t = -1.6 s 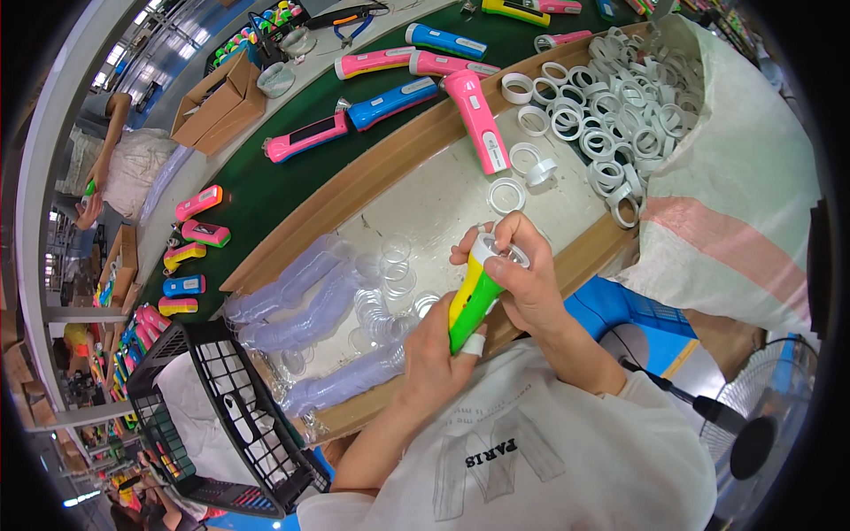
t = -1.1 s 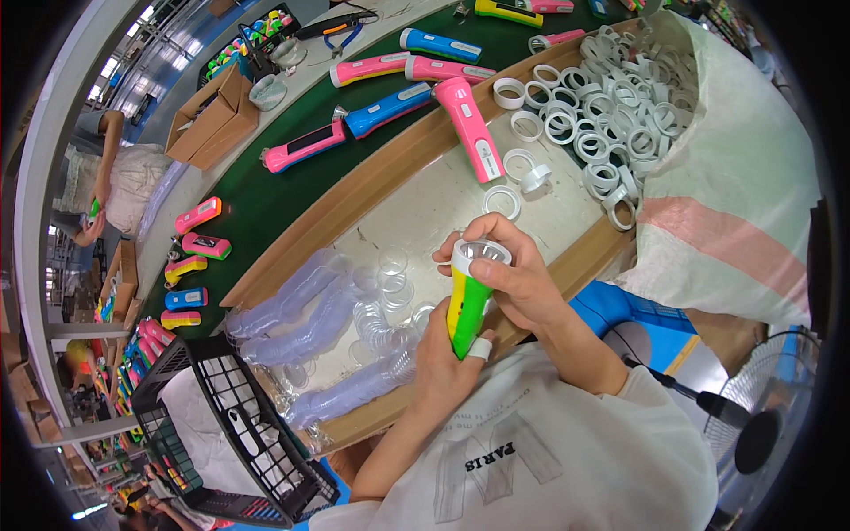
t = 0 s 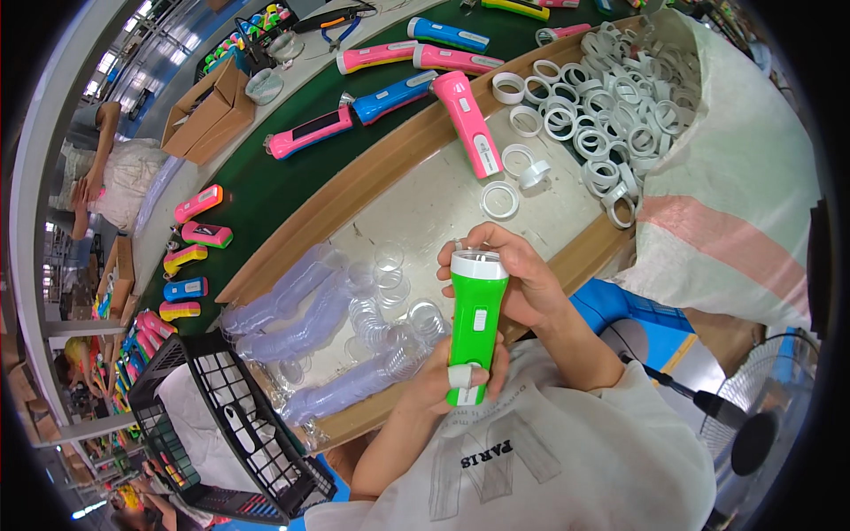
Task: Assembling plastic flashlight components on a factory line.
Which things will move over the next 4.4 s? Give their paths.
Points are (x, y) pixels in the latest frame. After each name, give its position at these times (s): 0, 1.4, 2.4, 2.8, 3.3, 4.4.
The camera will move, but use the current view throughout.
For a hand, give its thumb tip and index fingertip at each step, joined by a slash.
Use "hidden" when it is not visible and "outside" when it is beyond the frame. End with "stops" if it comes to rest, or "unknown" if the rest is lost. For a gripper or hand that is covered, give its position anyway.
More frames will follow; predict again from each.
green and yellow flashlight: (474, 325) (475, 315) (335, 115) stops
green and yellow flashlight: (515, 7) (515, 7) (515, 7) (518, 5) (418, 125) (440, 211)
white plastic ring: (479, 263) (494, 273) (304, 104) stops
white plastic ring: (499, 200) (499, 200) (499, 200) (499, 200) (499, 200) (442, 201)
left hand: (489, 371)/(499, 335) (488, 344)/(462, 314) (313, 186)/(310, 168) (320, 189)/(316, 167) (330, 177)/(324, 164) (447, 221)/(418, 186)
right hand: (508, 250)/(472, 246) (476, 287)/(483, 269) (529, 18)/outside (539, 16)/(545, 3) (428, 150)/(430, 117) (447, 230)/(447, 169)

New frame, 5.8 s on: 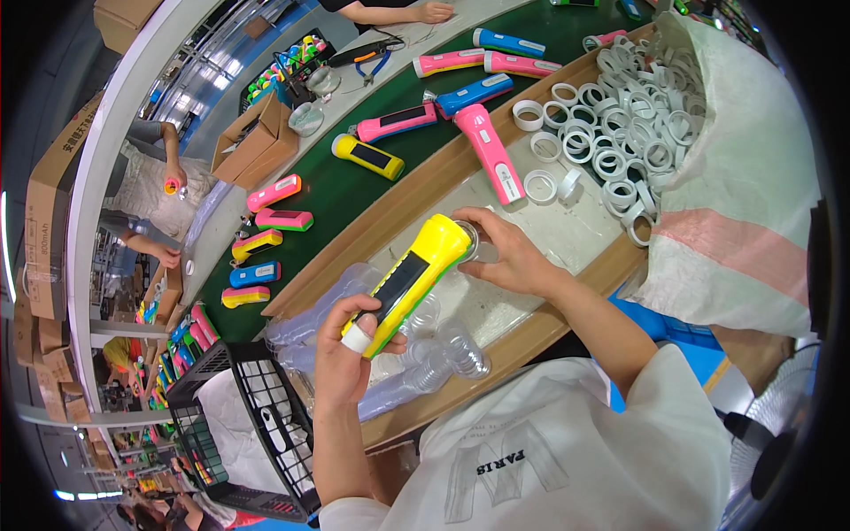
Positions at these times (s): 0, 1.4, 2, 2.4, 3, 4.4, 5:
green and yellow flashlight: (406, 283) (457, 317) (432, 331) (462, 322) (462, 325) (479, 328) (401, 218)
white plastic ring: (464, 240) hidden (475, 278) (491, 281) (512, 286) (499, 279) (404, 166)
left hand: (367, 316)/(374, 304) (428, 370)/(436, 327) (432, 376)/(427, 329) (430, 386)/(449, 341) (436, 371)/(443, 326) (485, 363)/(470, 336) (401, 240)/(399, 225)
right hand: (466, 269)/(456, 219) (470, 273)/(455, 285) (476, 297)/(450, 283) (481, 284)/(465, 293) (495, 275)/(477, 279) (480, 283)/(482, 272) (513, 202)/(523, 177)

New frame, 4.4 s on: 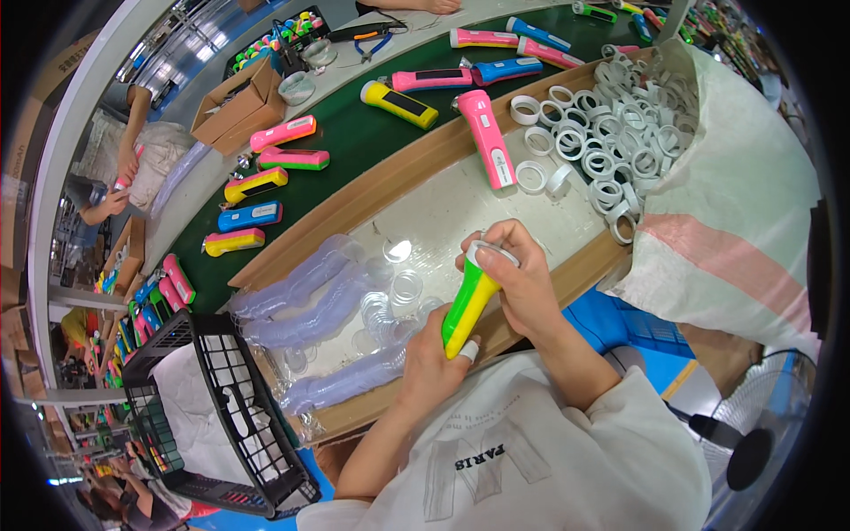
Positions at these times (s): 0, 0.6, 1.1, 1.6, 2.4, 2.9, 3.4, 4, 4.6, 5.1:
green and yellow flashlight: (471, 303) (395, 188) (402, 89) stops
blue and pink flashlight: (506, 70) (506, 70) (506, 70) (506, 70) (536, 41) (553, 5) (369, 153) (393, 322) (454, 236) (462, 252)
white plastic ring: (493, 256) (403, 137) (377, 77) stops
white plastic ring: (530, 177) (529, 172) (528, 169) (482, 194) (540, 142) (493, 177) (467, 228) (474, 226) stops
left hand: (473, 341)/(459, 312) (398, 208)/(392, 196) (400, 265)/(402, 239) (449, 167)/(444, 156) (504, 70)/(495, 58) (471, 131)/(456, 103) (435, 252)/(415, 199) (399, 381)/(407, 328) (432, 301)/(415, 259) (429, 341)/(446, 302)
right hand: (485, 252)/(484, 243) (509, 186)/(520, 163) (520, 192)/(524, 170) (478, 226)/(480, 161) (523, 177)/(534, 123) (481, 208)/(496, 145) (443, 260)/(456, 189) (452, 363)/(439, 343) (474, 200)/(452, 227) (474, 220)/(452, 244)

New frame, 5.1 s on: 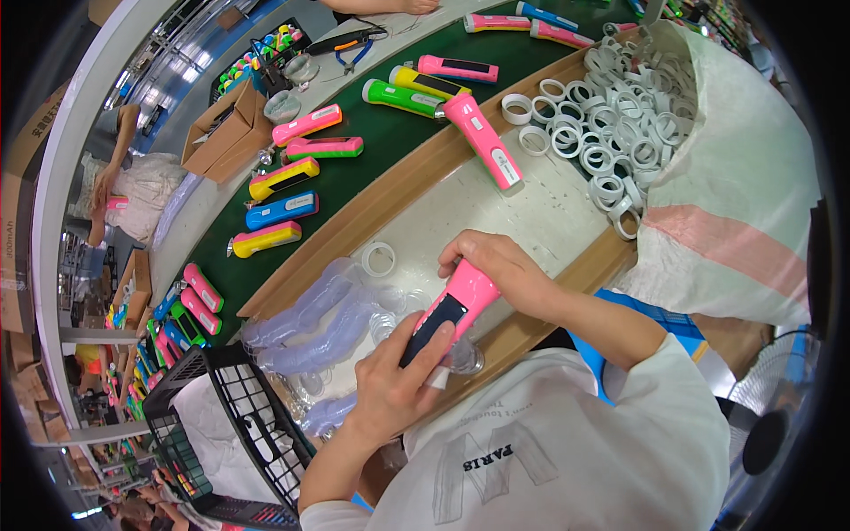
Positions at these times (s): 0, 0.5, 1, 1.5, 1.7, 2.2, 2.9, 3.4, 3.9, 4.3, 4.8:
blue and pink flashlight: (449, 313) (448, 291) (460, 311) (463, 303) (461, 322) (457, 324) (448, 318) (450, 304) (370, 166) (361, 153) (361, 153)
white plastic ring: (477, 240) (474, 243) (469, 259) (483, 254) (472, 257) (471, 259) (470, 261) (470, 246) (382, 115) (386, 109) (386, 109)
white plastic ring: (379, 259) (379, 259) (379, 259) (379, 259) (379, 259) (379, 259) (379, 259) (379, 259) (379, 259) (390, 251) (436, 243)
white plastic ring: (517, 109) (517, 109) (517, 109) (517, 109) (517, 109) (517, 109) (517, 109) (517, 109) (517, 109) (509, 116) (475, 169)
left hand: (437, 361)/(449, 325) (446, 329)/(439, 286) (483, 348)/(463, 315) (476, 333)/(446, 296) (475, 353)/(466, 313) (464, 348)/(448, 305) (443, 319)/(445, 291) (450, 317)/(448, 292) (372, 164)/(371, 164) (396, 270)/(389, 241) (439, 216)/(430, 191)
right hand: (471, 242)/(451, 266) (460, 209)/(447, 243) (464, 254)/(459, 246) (463, 256)/(470, 247) (486, 244)/(457, 241) (462, 274)/(453, 287) (469, 223)/(441, 241) (487, 219)/(469, 229) (512, 127)/(518, 109) (502, 134)/(514, 124) (474, 201)/(472, 154)

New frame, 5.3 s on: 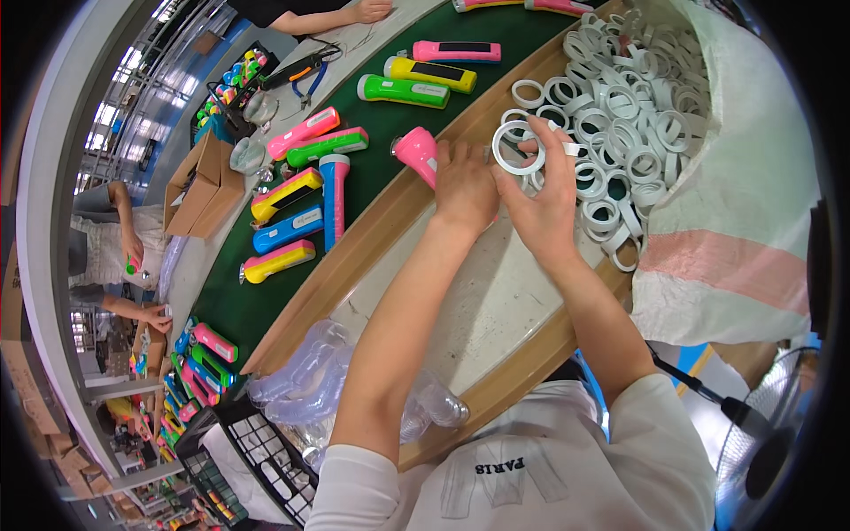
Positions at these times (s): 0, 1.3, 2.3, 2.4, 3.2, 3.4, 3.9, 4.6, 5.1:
blue and pink flashlight: (457, 52) (457, 52) (493, 47) (482, 24) (216, 362) (242, 357) (249, 381) (353, 451) (396, 409)
pink and green flashlight: (421, 157) (421, 157) (421, 157) (466, 128) (417, 220) stops
white plastic ring: (518, 147) (418, 275) (499, 161) (501, 161) (436, 263) (413, 311) (399, 346) (428, 402) (448, 359)
left hand: (495, 183)/(501, 164) (348, 295)/(347, 288) (478, 63)/(479, 45) (465, 49)/(456, 27) (344, 282)/(308, 226) (317, 278)/(295, 245) (308, 316)/(283, 296) (335, 457)/(363, 387) (394, 410)/(401, 385)
right hand: (504, 174)/(536, 122) (437, 299)/(414, 244) (473, 237)/(483, 171) (478, 236)/(489, 165) (440, 289)/(440, 205) (430, 325)/(423, 243) (423, 357)/(412, 304) (425, 391)/(411, 351) (444, 320)/(426, 319)

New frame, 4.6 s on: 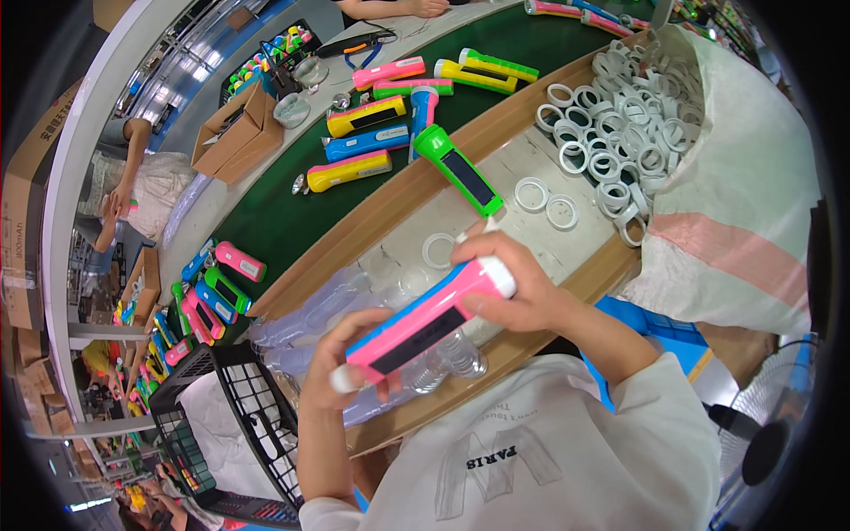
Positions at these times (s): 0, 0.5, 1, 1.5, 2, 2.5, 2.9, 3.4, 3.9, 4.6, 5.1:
blue and pink flashlight: (425, 319) (449, 304) (456, 314) (472, 289) (468, 285) (476, 307) (508, 353) (508, 317) (496, 304) (527, 64) (496, 46)
pink and green flashlight: (412, 86) (412, 86) (412, 86) (412, 86) (412, 86) (412, 86) (412, 86) (412, 86) (412, 86) (412, 86) (431, 55)
white plastic ring: (498, 276) (495, 267) (503, 260) (509, 254) (504, 240) (488, 255) (522, 285) (518, 267) (510, 258) (536, 30) (505, 29)
left hand: (362, 379)/(393, 316) (416, 351)/(432, 315) (435, 355)/(440, 303) (439, 336)/(459, 294) (451, 324)/(448, 282) (492, 349)/(466, 308) (504, 401)/(519, 353) (513, 375)/(514, 330) (505, 348)/(489, 312) (510, 323)/(500, 293) (434, 267)/(432, 252)
right hand: (466, 308)/(459, 263) (483, 249)/(459, 256) (490, 263)/(470, 263) (487, 223)/(467, 250) (500, 210)/(476, 224) (485, 251)/(474, 234) (535, 274)/(523, 280) (517, 265)/(513, 260) (504, 259)/(503, 249) (527, 45)/(539, 45) (454, 69)/(452, 58)

